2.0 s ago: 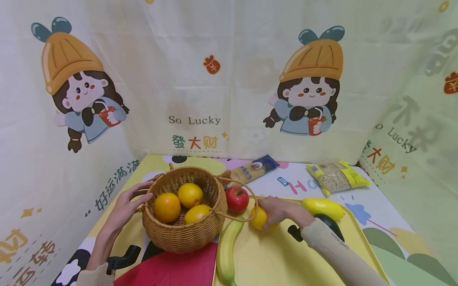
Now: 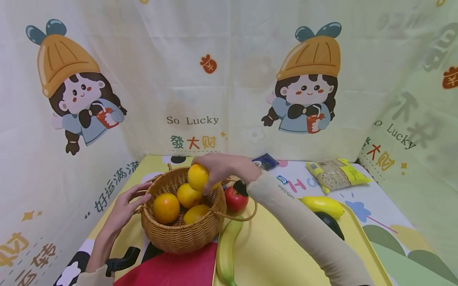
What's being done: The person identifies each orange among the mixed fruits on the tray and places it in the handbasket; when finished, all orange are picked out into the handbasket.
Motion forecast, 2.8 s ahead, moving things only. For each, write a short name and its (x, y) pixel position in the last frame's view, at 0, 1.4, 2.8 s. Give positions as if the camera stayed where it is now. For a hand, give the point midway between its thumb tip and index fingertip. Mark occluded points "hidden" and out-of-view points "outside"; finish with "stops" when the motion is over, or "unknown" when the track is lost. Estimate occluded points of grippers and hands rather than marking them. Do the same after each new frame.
orange: (199, 177) (201, 195) (204, 206)
right hand: (197, 184) (189, 196) (187, 193)

